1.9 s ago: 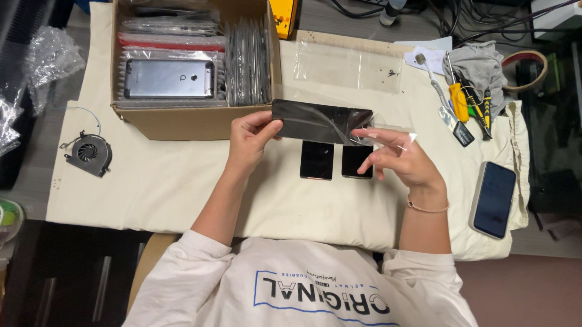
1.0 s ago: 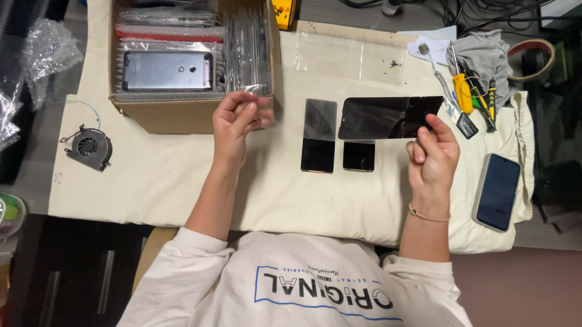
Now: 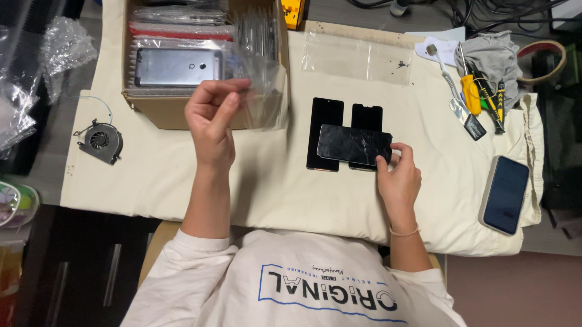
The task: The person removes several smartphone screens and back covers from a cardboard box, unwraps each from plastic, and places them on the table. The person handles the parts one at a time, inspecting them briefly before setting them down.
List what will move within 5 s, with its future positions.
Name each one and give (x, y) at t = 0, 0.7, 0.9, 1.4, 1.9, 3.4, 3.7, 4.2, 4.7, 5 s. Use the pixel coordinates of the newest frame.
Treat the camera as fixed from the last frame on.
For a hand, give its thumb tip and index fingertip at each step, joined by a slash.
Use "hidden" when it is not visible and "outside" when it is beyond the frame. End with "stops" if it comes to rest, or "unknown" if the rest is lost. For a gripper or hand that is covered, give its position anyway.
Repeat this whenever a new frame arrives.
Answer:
cracked black phone screen: (355, 145) (352, 152) (348, 140) (352, 149) (352, 149) (360, 133) (349, 118) (400, 118) (414, 128) (413, 131)
small dark display with ribbon cable: hidden hidden hidden hidden hidden (343, 143) (338, 150) (350, 147) (356, 150) (354, 135)
clear plastic sleeve: (255, 89) (354, 140) (353, 105) (372, 53) (360, 54) (356, 57) stops
left hand: (236, 92)/(232, 90) (328, 109)/(331, 120) (328, 78)/(330, 88) (325, 43)/(323, 43) (320, 44)/(316, 47) (310, 134)/(293, 114) (337, 140)/(338, 126) (343, 152)/(342, 126) (346, 165)/(366, 134) (343, 157)/(361, 117)
right hand: (381, 160)/(393, 148) (368, 154)/(342, 152) (385, 144)/(372, 141) (422, 57)/(427, 53) (399, 54)/(406, 51) (361, 160)/(382, 125) (335, 154)/(365, 123) (383, 144)/(416, 119) (395, 138)/(421, 135) (392, 137)/(430, 137)

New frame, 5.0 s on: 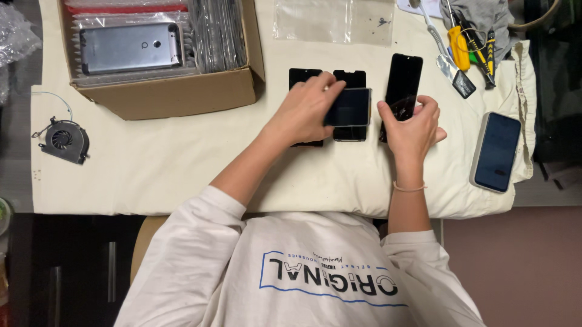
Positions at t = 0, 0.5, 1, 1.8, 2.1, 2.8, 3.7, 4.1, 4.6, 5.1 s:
cracked black phone screen: (401, 95) (357, 101) (349, 104) stops
small dark display with ribbon cable: (336, 106) (295, 97) (290, 92) (309, 104) (309, 104) (299, 99) (298, 113) stops
grey and pink phone back covers: (130, 48) (130, 48) (130, 48) (130, 48) (130, 48) (130, 48) (138, 44) (135, 43) (125, 32) (214, 43)
clear plastic sleeve: (134, 48) (134, 48) (134, 48) (134, 48) (134, 48) (134, 48) (143, 42) (142, 41) (134, 27) (230, 31)
left hand: (327, 131)/(342, 85) (304, 115)/(282, 84) (287, 103)/(301, 76) (293, 105)/(294, 96) (292, 101)/(292, 91) (290, 107)/(288, 95) (78, 38)/(83, 39) (85, 58)/(69, 43) (80, 48)/(50, 28) (162, 62)/(137, 39)
right hand: (379, 104)/(419, 100) (336, 105)/(375, 102) (318, 119)/(330, 83) (319, 121)/(325, 127) (317, 121)/(325, 131) (304, 105)/(322, 113) (169, 53)/(176, 41) (183, 52)/(182, 36) (174, 38)/(170, 18) (258, 59)/(268, 37)

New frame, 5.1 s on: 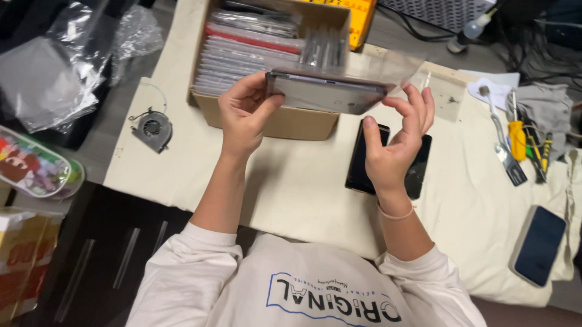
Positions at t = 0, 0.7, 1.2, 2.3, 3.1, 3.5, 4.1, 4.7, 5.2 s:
grey and pink phone back covers: (327, 93) (370, 134) (379, 148) (402, 158) (411, 165) (418, 163) (389, 181) stops
clear plastic sleeve: (346, 87) (404, 138) (400, 155) (388, 152) (378, 153) (363, 148) (335, 131) (410, 154) (429, 90)
left hand: (283, 97)/(273, 76) (339, 130)/(335, 110) (346, 143)/(344, 121) (346, 150)/(342, 133) (348, 155)/(355, 134) (339, 151)/(345, 129) (315, 139)/(320, 112) (375, 150)/(392, 130) (395, 66)/(388, 66)
right hand: (367, 117)/(385, 103) (487, 170)/(492, 172) (479, 209)/(449, 171) (466, 214)/(442, 173) (449, 196)/(447, 176) (445, 184)/(454, 173) (416, 192)/(429, 191) (483, 179)/(442, 154) (487, 102)/(483, 101)

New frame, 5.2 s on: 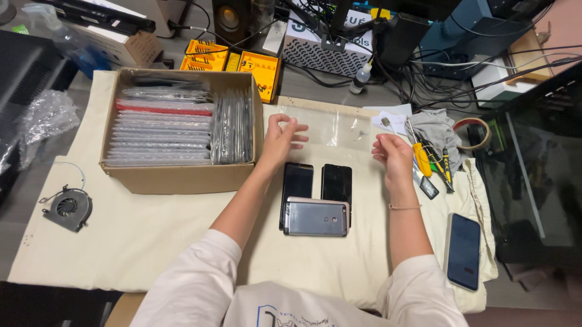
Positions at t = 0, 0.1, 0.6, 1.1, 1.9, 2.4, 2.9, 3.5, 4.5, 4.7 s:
grey and pink phone back covers: (316, 218) (316, 218) (316, 218) (316, 218) (316, 218) (317, 220) (333, 204) (303, 196) (298, 199) (295, 207)
left hand: (294, 119)/(291, 118) (286, 109)/(290, 113) (282, 98)/(283, 108) (279, 105)/(279, 109) (334, 183)/(327, 159) (315, 238)/(337, 203) (334, 227)/(327, 181) (287, 192)/(287, 177) (279, 189)/(283, 186) (228, 177)/(231, 170)
right hand: (382, 137)/(379, 136) (378, 127)/(376, 127) (370, 111)/(365, 119) (370, 111)/(370, 119) (361, 152)/(368, 153) (357, 217)/(359, 219) (348, 221)/(345, 214) (316, 188)/(321, 184) (301, 177)/(304, 169) (252, 165)/(249, 158)

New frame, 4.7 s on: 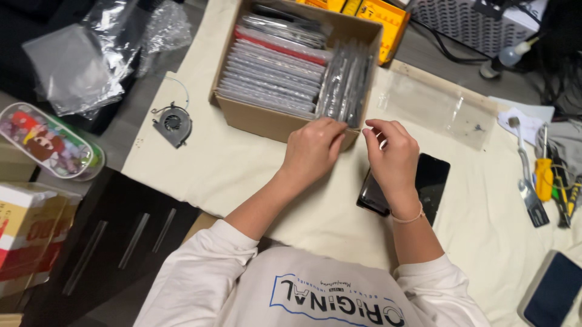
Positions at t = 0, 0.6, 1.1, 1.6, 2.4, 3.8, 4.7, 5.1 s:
silver-backed screen with copper flex: hidden hidden (326, 87) (326, 73) (363, 137) (400, 185) (432, 185) (444, 188)
clear plastic sleeve: hidden hidden (328, 85) (331, 61) (398, 139) (423, 193) (417, 183) (425, 182)
left hand: (342, 136)/(345, 130) (318, 113)/(313, 112) (321, 114)/(320, 113) (328, 99)/(317, 83) (327, 137)/(321, 141) (365, 176)/(353, 177) (362, 173)/(372, 156) (382, 171)/(367, 109)
right hand: (369, 130)/(369, 122) (326, 106)/(323, 105) (331, 109)/(328, 107) (328, 77)/(330, 81) (488, 149)/(495, 155) (461, 234)/(449, 211) (465, 223)/(472, 197) (483, 211)/(488, 194)

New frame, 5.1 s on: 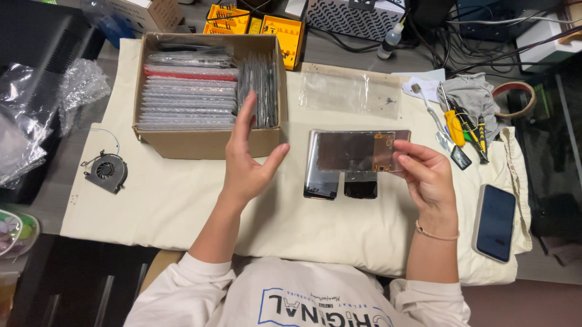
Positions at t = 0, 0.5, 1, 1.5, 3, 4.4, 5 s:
silver-backed screen with copper flex: (364, 151) (352, 158) (363, 145) (390, 140) (338, 217) stops
clear plastic sleeve: (350, 152) (345, 175) (349, 170) (310, 191) (335, 125) (356, 82) (354, 85)
left hand: (289, 146)/(253, 96) (335, 181)/(338, 168) (339, 176)/(340, 165) (304, 183)/(309, 169) (303, 125)/(300, 113) (313, 74)/(299, 65) (301, 184)/(306, 187)
right hand: (401, 160)/(402, 145) (389, 148)/(385, 133) (392, 132)/(389, 133) (428, 142)/(431, 154) (374, 165)/(375, 162) (388, 87)/(409, 78) (377, 211)/(376, 211)

